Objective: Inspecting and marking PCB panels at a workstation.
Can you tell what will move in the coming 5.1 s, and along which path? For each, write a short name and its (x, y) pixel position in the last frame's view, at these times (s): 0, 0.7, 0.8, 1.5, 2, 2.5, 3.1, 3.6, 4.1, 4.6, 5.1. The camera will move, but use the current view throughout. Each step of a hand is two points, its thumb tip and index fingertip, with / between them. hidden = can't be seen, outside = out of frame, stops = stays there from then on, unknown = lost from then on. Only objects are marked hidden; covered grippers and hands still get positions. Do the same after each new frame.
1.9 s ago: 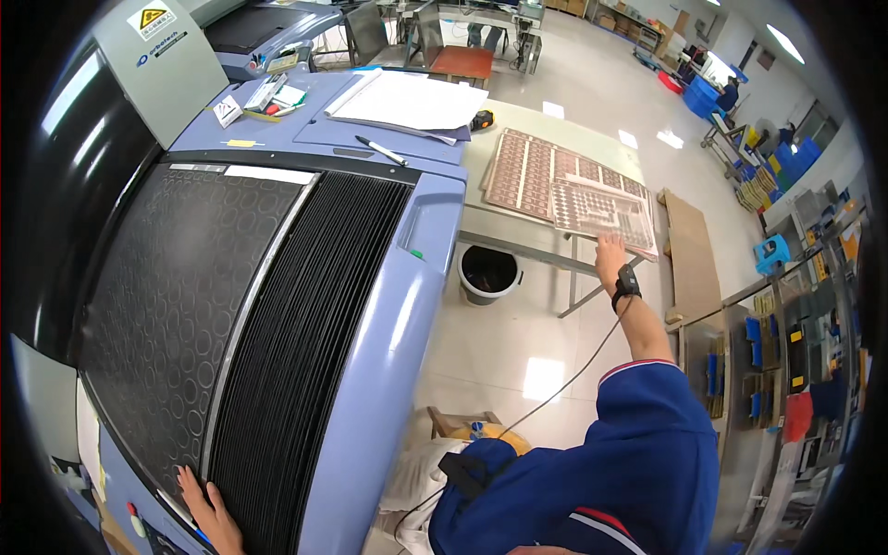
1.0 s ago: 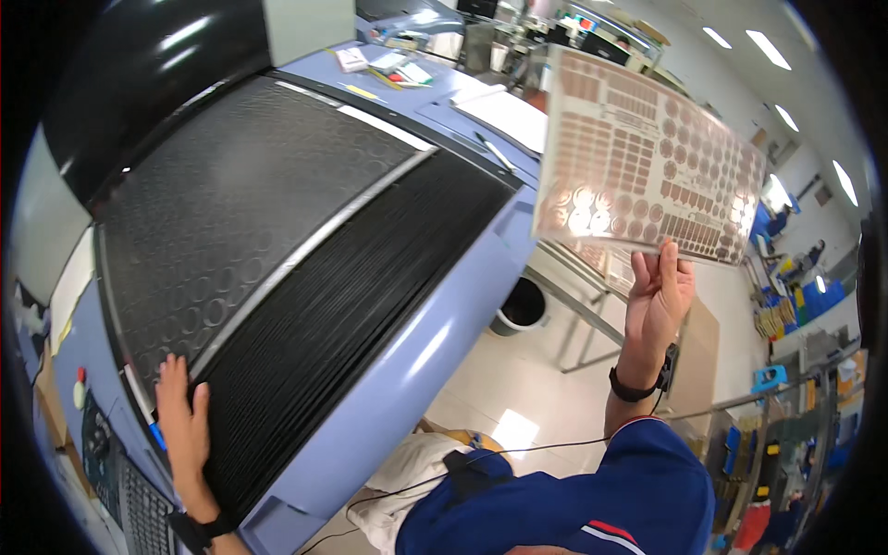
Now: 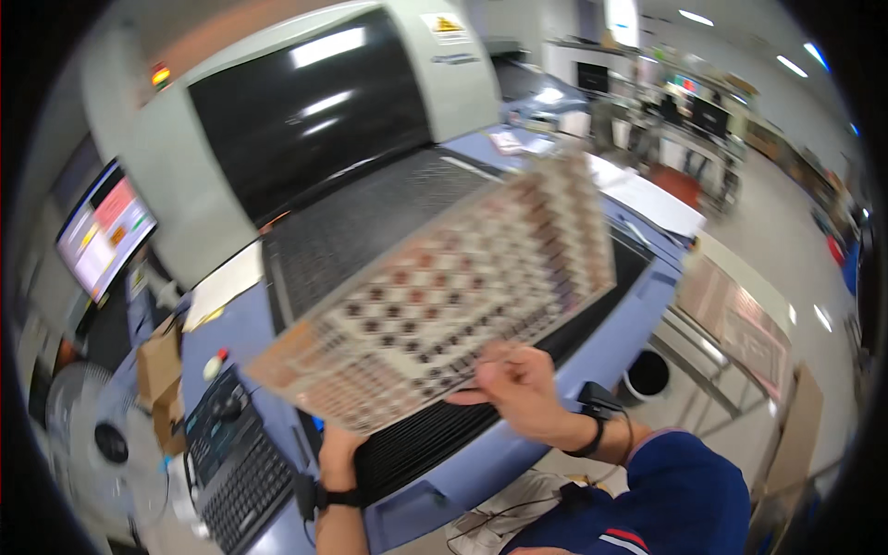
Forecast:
copper-patterned PCB panel: (444, 298) (442, 311) (443, 318) (399, 301) (373, 281) (375, 333) stops
left hand: (381, 402)/(372, 383) (375, 396)/(372, 373) (378, 391)/(373, 369) (426, 395)/(419, 374) (395, 382)/(385, 364) (397, 377)/(367, 362) (421, 399)/(393, 358) unknown
right hand: (484, 368)/(478, 374) (494, 367)/(483, 367) (488, 371)/(478, 375) (405, 302)/(400, 302) (381, 325)/(383, 304) (375, 362)/(375, 342) (229, 427)/(219, 401) (233, 425)/(217, 414) stops

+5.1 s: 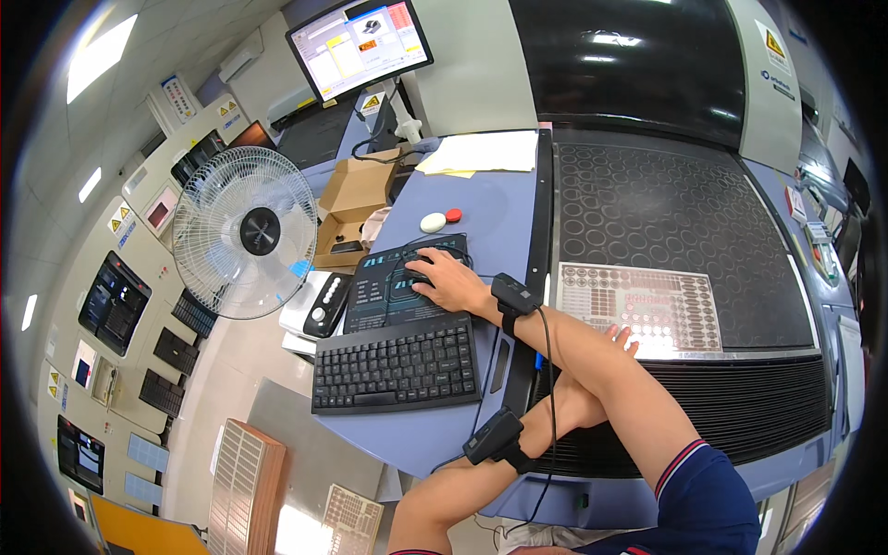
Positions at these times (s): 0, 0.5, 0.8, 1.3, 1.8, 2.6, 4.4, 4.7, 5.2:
copper-patterned PCB panel: (638, 307) (642, 308) (631, 172) stops
white pen with blue cap: (545, 302) (545, 302) (545, 302) (548, 298) (493, 308) (715, 366) (707, 382) (708, 385) (728, 361)
left hand: (625, 395)/(631, 339) (626, 396)/(633, 341) (632, 389)/(625, 345) (635, 375)/(627, 339) (634, 363)/(628, 331) (626, 351)/(628, 329) outside outside unknown
right hand: (417, 288)/(410, 266) (418, 287)/(412, 264) (460, 265)/(468, 257) (549, 288)/(546, 263) (502, 281)/(510, 280) (699, 335)/(695, 314) (684, 362)/(683, 342) (684, 366)/(681, 350) (702, 341)/(706, 318)

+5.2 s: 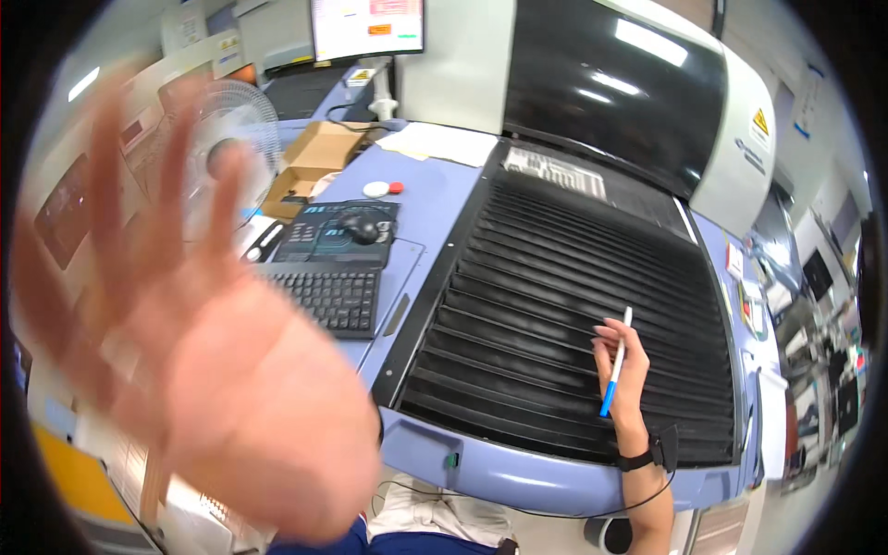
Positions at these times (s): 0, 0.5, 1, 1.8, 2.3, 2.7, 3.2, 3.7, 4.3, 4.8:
copper-patterned PCB panel: (555, 172) (555, 172) (554, 296) (567, 300) (545, 302) (540, 301) (539, 302) (526, 298) (513, 215) hidden
white pen with blue cap: (617, 362) (607, 333) (551, 346) (575, 363) (540, 369) (552, 360) (543, 360) (546, 363) (576, 356) (589, 389)
left hand: (111, 455)/(54, 165) (468, 305)/(459, 275) (474, 296)/(459, 264) (468, 313)/(469, 289) (473, 334)/(461, 301) (417, 350)/(411, 315) (339, 343)/(332, 315) (374, 309)/(354, 274) (543, 348)/(544, 341) (551, 369)/(541, 363)
right hand: (593, 341)/(600, 320) (603, 307)/(606, 292) (539, 338)/(549, 323) (550, 335)/(544, 317) (522, 362)/(542, 336) (537, 351)/(549, 325) (529, 351)/(540, 325) (530, 352)/(539, 324) (555, 335)/(555, 322) (564, 364)/(562, 353)

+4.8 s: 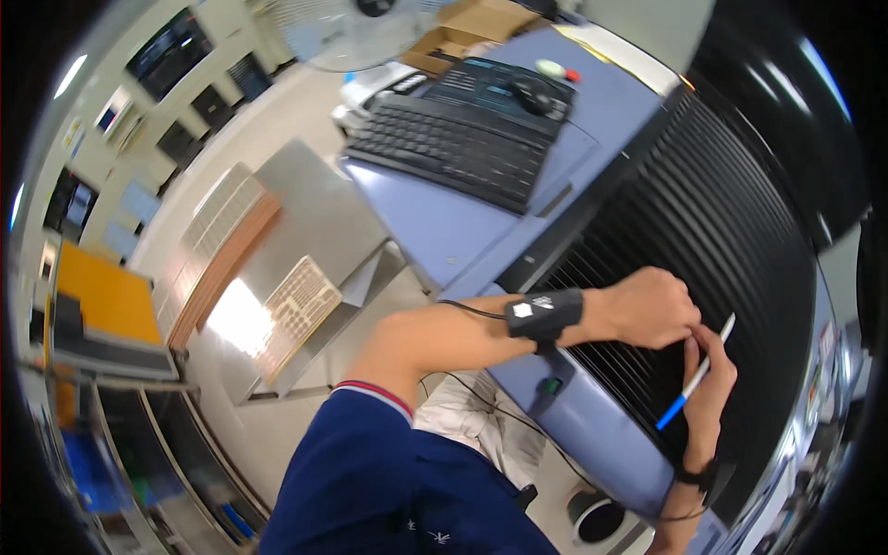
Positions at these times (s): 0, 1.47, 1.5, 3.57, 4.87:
white pen with blue cap: (698, 373) (809, 404) (808, 404) hidden (707, 351)
left hand: (681, 333)/(674, 322) (477, 400)/(487, 386) (475, 395)/(486, 381) (371, 353)/(375, 349) (632, 244)/(632, 200)
right hand: (691, 335)/(694, 323) (808, 386)/(806, 375) (808, 387)/(806, 376) unknown

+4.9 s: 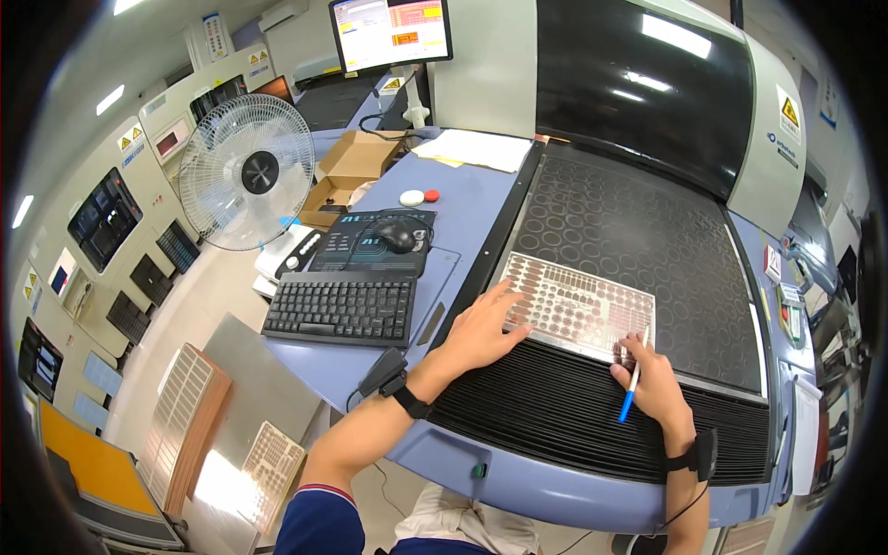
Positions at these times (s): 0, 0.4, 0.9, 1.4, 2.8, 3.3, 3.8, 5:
copper-patterned PCB panel: (577, 307) (582, 282) (475, 407) (435, 448) (256, 477) (272, 468) (265, 464) hidden
white pen with blue cap: (635, 375) (642, 360) (720, 454) (605, 500) (647, 492) (698, 510) hidden outside
left hand: (521, 328)/(509, 290) (481, 263)/(482, 245) (405, 433)/(391, 380) (359, 475)/(340, 435) (269, 510)/(266, 506) (277, 496)/(272, 499) (291, 468)/(284, 461) (290, 396)/(278, 382)
right hand: (620, 364)/(629, 337) (630, 355)/(638, 328) (722, 443)/(682, 401) (565, 483)/(568, 479) (624, 483)/(624, 482) (689, 499)/(684, 491) outside outside

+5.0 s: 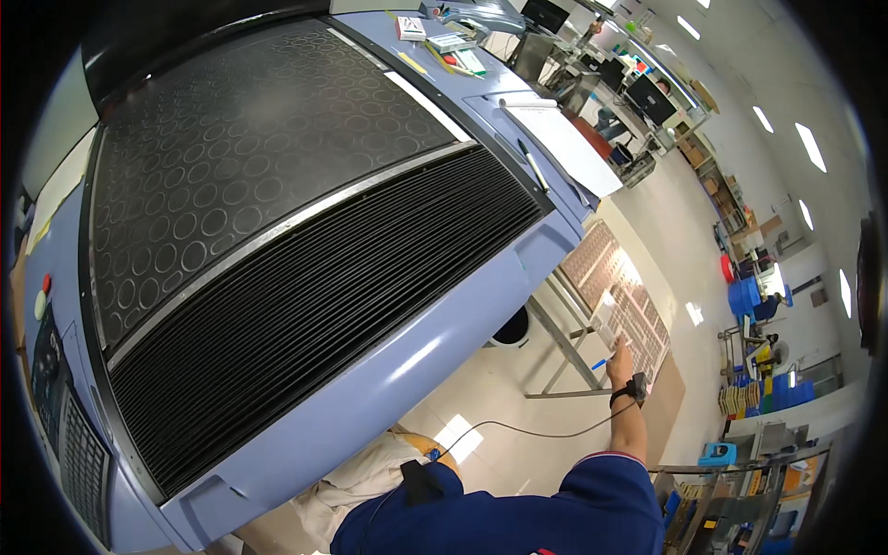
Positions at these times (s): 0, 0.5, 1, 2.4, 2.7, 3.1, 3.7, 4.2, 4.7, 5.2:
white pen with blue cap: (605, 361) (686, 286) (549, 250) (194, 310) (190, 295) (216, 313) (219, 315) (218, 319) (223, 305) (237, 324)
copper-patterned PCB panel: (631, 330) (664, 199) (412, 78) (158, 262) (134, 261) (134, 261) hidden hidden hidden hidden
left hand: outside (148, 535)/(129, 515) (156, 536)/(145, 511) (94, 485)/(95, 482) (133, 326)/(124, 311) (183, 324)/(176, 303) (182, 330)/(178, 325) (184, 336)/(182, 334) (188, 337)/(179, 312) (199, 369)/(182, 339)
right hand: (613, 357)/(620, 339) (676, 254)/(670, 250) (488, 163)/(478, 139) (188, 349)/(175, 302) (184, 328)/(162, 291) (209, 335)/(180, 318) (206, 334)/(187, 323) (211, 334)/(190, 330) (209, 320)/(190, 315) (203, 347)/(194, 342)

